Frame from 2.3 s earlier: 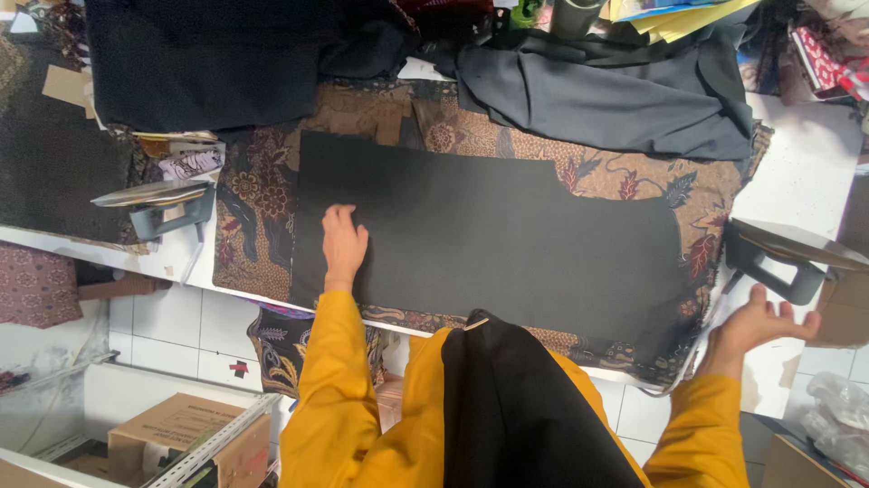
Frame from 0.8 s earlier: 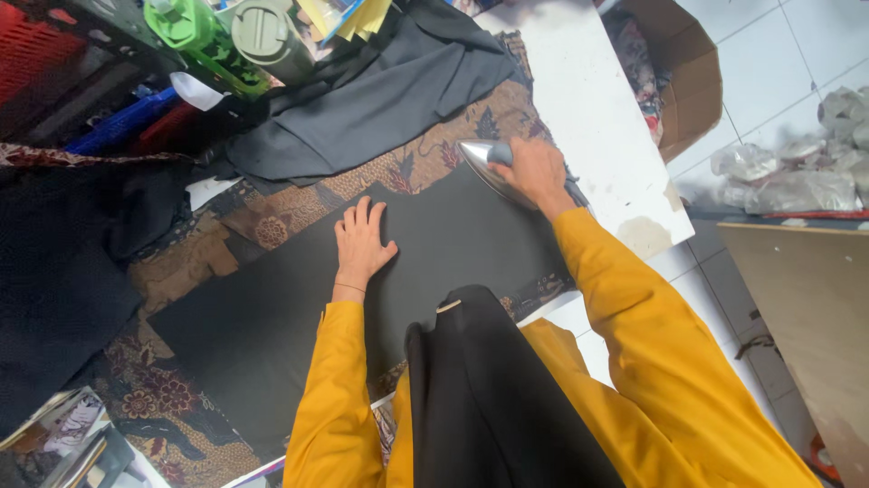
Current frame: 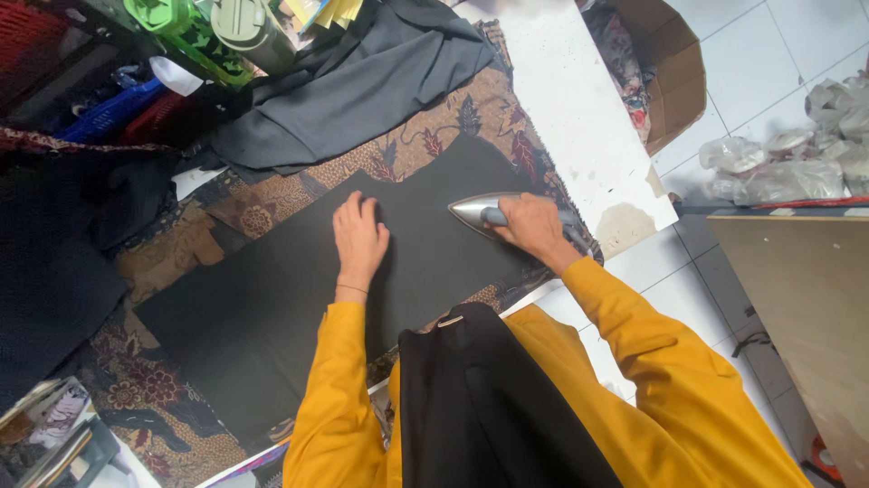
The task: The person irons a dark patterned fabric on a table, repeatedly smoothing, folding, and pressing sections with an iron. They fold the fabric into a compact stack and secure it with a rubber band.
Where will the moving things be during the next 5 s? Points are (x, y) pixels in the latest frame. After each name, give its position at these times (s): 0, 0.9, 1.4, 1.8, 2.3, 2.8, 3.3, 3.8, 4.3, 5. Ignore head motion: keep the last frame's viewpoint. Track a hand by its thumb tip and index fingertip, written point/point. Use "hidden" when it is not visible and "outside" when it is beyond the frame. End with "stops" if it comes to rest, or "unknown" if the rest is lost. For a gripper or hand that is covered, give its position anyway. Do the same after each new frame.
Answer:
grey clothes iron: (496, 214) (472, 180) (575, 85) (568, 117) stops
black-backed yellow floral fabric panel: (333, 291) (333, 291) (355, 273) (347, 286) (327, 295) (273, 329) (206, 389) outside outside (258, 480)
left hand: (382, 225)/(373, 198) (521, 274)/(523, 269) (521, 261)/(517, 257) (489, 238)/(485, 234) (322, 263)/(318, 262) (219, 457)/(206, 476) (296, 382)/(283, 384) outside outside (274, 379)/(254, 362)
right hand: (488, 224)/(507, 215) (465, 184)/(478, 170) (586, 99)/(592, 94) (587, 168)/(603, 156) (478, 216)/(482, 182) (378, 285)/(365, 266) (226, 338)/(216, 335) outside outside (285, 372)/(264, 355)

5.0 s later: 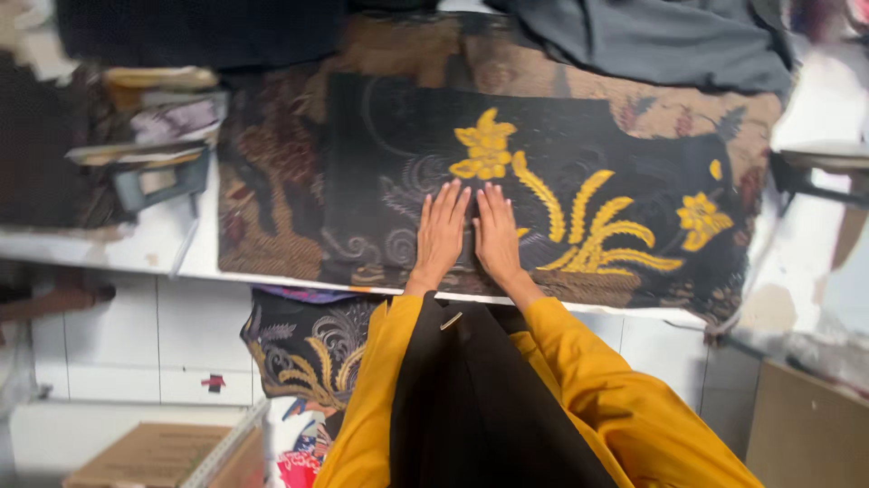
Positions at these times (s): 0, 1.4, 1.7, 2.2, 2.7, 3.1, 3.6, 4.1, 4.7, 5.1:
grey clothes iron: (821, 174) (644, 200) (643, 117) (437, 136) (487, 183) (722, 179) outside outside stops
plain black interfacing sheet: (652, 41) (652, 41) (652, 41) (652, 41) (652, 41) (652, 41) (652, 41) outside outside outside
left hand: (461, 219)/(466, 189) (547, 195)/(554, 157) (418, 118)/(400, 76) (360, 189)/(334, 163) (347, 191)/(326, 165) (339, 185)/(316, 158) (600, 45)/(593, 30) (645, 17)/(637, 18) outside outside
right hand: (472, 219)/(475, 190) (641, 227)/(657, 209) (629, 122)/(651, 116) (420, 160)/(426, 147) (460, 216)/(468, 203) (691, 181)/(715, 194) outside (744, 124)/(762, 112) outside outside

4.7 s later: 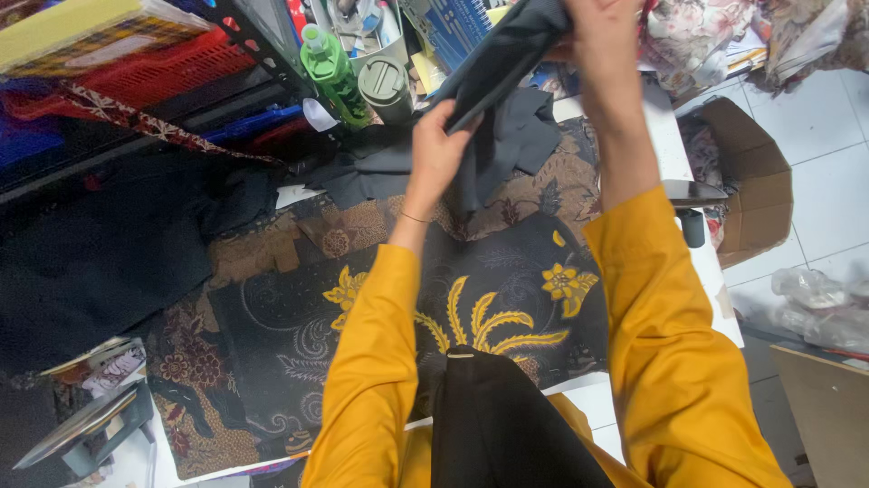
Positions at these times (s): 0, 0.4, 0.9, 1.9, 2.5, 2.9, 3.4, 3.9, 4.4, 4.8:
plain black interfacing sheet: (496, 75) (439, 118) (383, 140) (265, 216) (340, 348) (373, 353) (385, 352) (389, 345) (367, 345) (333, 357)
left hand: (473, 119)/(468, 105) (442, 60)/(450, 36) (355, 64)/(345, 52) (22, 225)/(28, 220) (196, 424)/(194, 414) (266, 444)/(264, 434) (274, 426)/(269, 413) (300, 352)/(291, 329) (261, 342)/(261, 322) (224, 322)/(216, 303)
right hand: outside/(569, 3) (480, 61)/(472, 50) (401, 107)/(396, 66) (474, 162)/(484, 138) (553, 341)/(545, 321) (541, 364)/(535, 348) (545, 347)/(534, 329) (487, 285)/(477, 264) (412, 280)/(394, 265) (395, 286)/(381, 250)

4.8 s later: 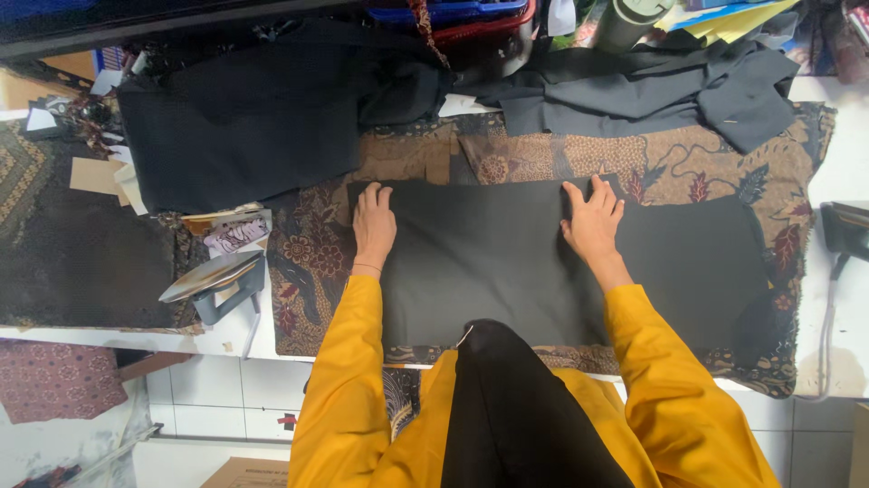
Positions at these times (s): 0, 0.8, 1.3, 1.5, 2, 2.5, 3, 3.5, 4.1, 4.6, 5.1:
grey clothes iron: (849, 228) (849, 228) (849, 228) (849, 228) (849, 228) (778, 254) (756, 245) (737, 267) (729, 342) (744, 312) (709, 246)
plain black interfacing sheet: (543, 264) (585, 268) (644, 268) (667, 279) (739, 306) stops
left hand: (387, 209)/(388, 187) (439, 304)/(424, 259) (528, 337)/(539, 311) (545, 343)/(551, 320) (540, 329)/(522, 311) (531, 342)/(498, 317) (526, 336)/(492, 314) (478, 315)/(449, 301) (617, 317)/(612, 297) (723, 386)/(733, 375) (752, 352)/(753, 350)
right hand: (562, 224)/(565, 183) (681, 265)/(694, 244) (655, 307)/(666, 283) (696, 308)/(714, 286) (817, 303)/outside (805, 254)/(836, 252) (769, 245)/(801, 244) (757, 266)/(782, 260) (743, 355)/(769, 352) (771, 319)/(797, 313) (743, 255)/(762, 244)

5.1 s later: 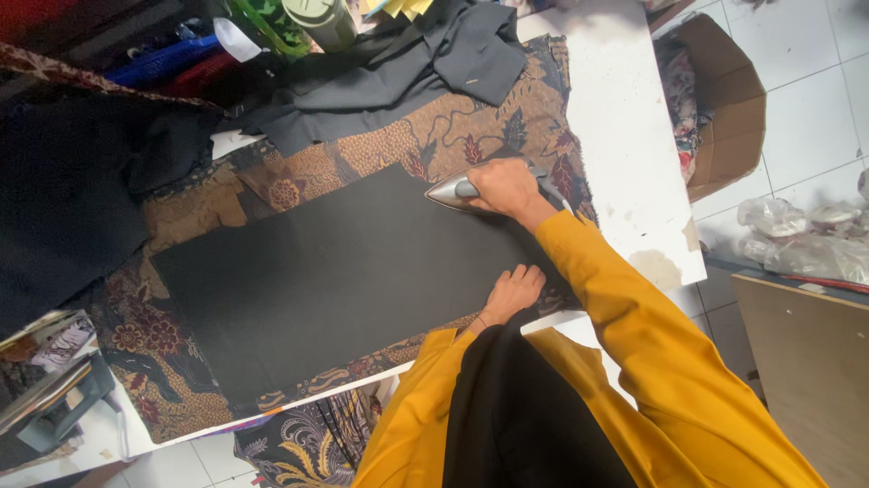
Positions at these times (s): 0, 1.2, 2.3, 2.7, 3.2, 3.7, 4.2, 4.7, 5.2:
grey clothes iron: (472, 192) (607, 97) (647, 130) stops
dark yellow floral fabric panel: hidden hidden (471, 184) (334, 253) (301, 283) (244, 312) (182, 480) (300, 410) (282, 438)
plain black interfacing sheet: (360, 278) (356, 271) (266, 332) (143, 307) (71, 362) outside hidden hidden hidden
left hand: (533, 282)/(533, 280) (526, 264)/(514, 264) (418, 224)/(414, 220) (216, 357)/(214, 360) (314, 360)/(284, 353) outside outside outside (254, 343)/(220, 315)
right hand: (472, 201)/(483, 186) (610, 116)/(622, 108) (523, 241)/(538, 193) (466, 241)/(474, 217) (313, 294)/(303, 272) (119, 432)/(106, 435) outside (268, 441)/(259, 441) (330, 331)/(323, 301)

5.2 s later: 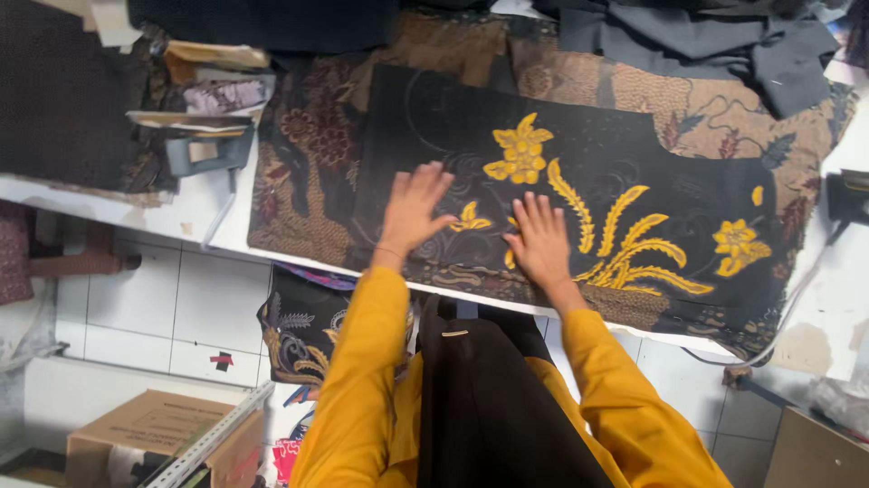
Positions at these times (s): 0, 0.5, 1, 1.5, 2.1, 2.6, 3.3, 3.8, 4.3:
grey clothes iron: (849, 197) (849, 197) outside (632, 252) (661, 226) outside outside stops
plain black interfacing sheet: (665, 34) (665, 34) (665, 34) (665, 34) (665, 34) (662, 21) outside outside outside
left hand: (446, 215)/(437, 171) (557, 215)/(566, 181) (503, 194)/(482, 162) (542, 209)/(538, 169) (558, 124)/(561, 108) (597, 52)/(591, 53) outside outside outside
right hand: (520, 238)/(533, 206) (624, 232)/(651, 197) outside (642, 255)/(658, 245) (648, 228)/(670, 229) outside outside unknown

